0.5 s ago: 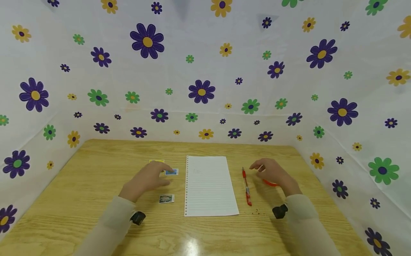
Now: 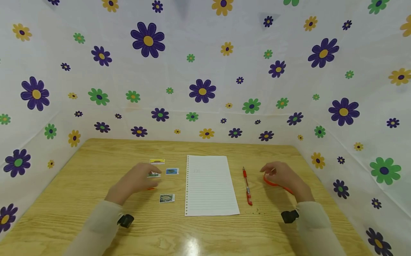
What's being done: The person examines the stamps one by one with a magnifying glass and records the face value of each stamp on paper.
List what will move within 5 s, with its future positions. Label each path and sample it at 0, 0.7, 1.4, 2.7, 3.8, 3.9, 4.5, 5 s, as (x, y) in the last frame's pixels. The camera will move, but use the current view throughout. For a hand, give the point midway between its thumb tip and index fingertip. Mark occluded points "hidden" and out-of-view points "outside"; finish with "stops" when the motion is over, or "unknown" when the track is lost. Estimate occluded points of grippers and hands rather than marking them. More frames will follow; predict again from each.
red magnifying glass: (273, 180) (273, 180) (274, 180) (269, 176) (211, 172) (207, 173) (188, 177) (177, 179)
left hand: (163, 177) (153, 181) (152, 184) stops
right hand: (262, 174) (276, 179) (281, 182) (274, 180) (220, 173) (216, 174) (198, 176) (187, 178)

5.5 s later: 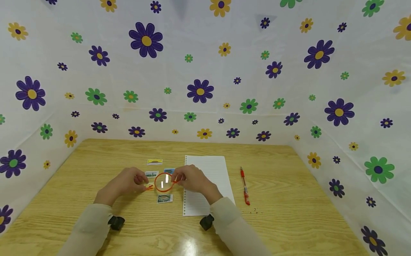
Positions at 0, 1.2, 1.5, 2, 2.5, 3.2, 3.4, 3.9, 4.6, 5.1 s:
red magnifying glass: (166, 182) (159, 185) (159, 185) (164, 181) (189, 172) (217, 169) (224, 169) (239, 170) (252, 174) (258, 176)
right hand: (178, 180) (171, 183) (171, 184) (176, 180) (199, 173) (228, 171) (234, 171) (248, 173) (260, 177) (264, 178)

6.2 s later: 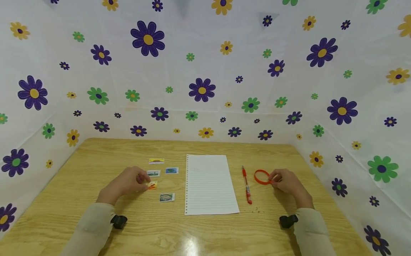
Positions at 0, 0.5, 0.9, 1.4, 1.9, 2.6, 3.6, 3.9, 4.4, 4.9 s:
red pen: (247, 185) (247, 185) (247, 185) (247, 185) (247, 185) (246, 187) (239, 176) (236, 172) (238, 161) (233, 156)
left hand: (152, 184) (152, 184) (157, 180) (182, 178) (192, 185) (191, 188) stops
right hand: (270, 181) (271, 180) (265, 174) (248, 173) (245, 173) (245, 176) (241, 171) (238, 167) (234, 165) (227, 163)

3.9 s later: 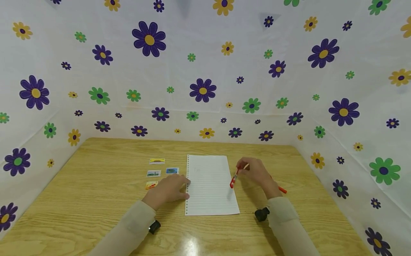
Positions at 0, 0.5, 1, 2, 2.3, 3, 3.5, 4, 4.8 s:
red pen: (237, 173) (238, 162) (234, 157) (226, 159) stops
right hand: (239, 168) (235, 165) (228, 163) (215, 165) stops

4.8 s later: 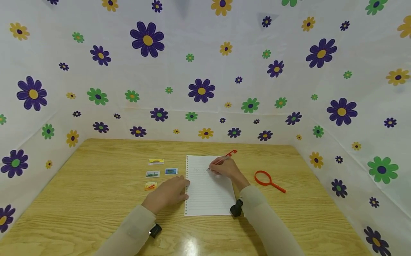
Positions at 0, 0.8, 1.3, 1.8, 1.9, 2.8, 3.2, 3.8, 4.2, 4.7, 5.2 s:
red pen: (222, 160) (222, 160) (222, 160) (223, 160) (223, 160) (222, 160) (225, 158) (230, 160) (235, 173) (244, 179) (246, 182)
right hand: (211, 165) (211, 165) (211, 164) (212, 166) (212, 165) (210, 165) (212, 161) (222, 163) (232, 164) (240, 167) (243, 170)

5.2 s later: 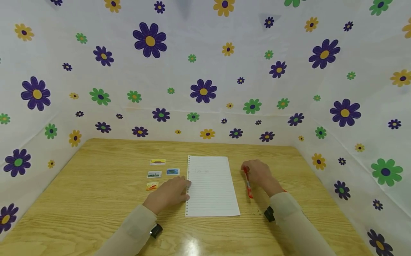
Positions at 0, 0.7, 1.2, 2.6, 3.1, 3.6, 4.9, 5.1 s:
left hand: (192, 190) (192, 190) (192, 189) (191, 190) (191, 190) (187, 180) (174, 169) (175, 171)
right hand: (245, 171) (246, 171) (247, 172) (247, 174) (246, 175) (251, 169) (266, 174) (267, 174)

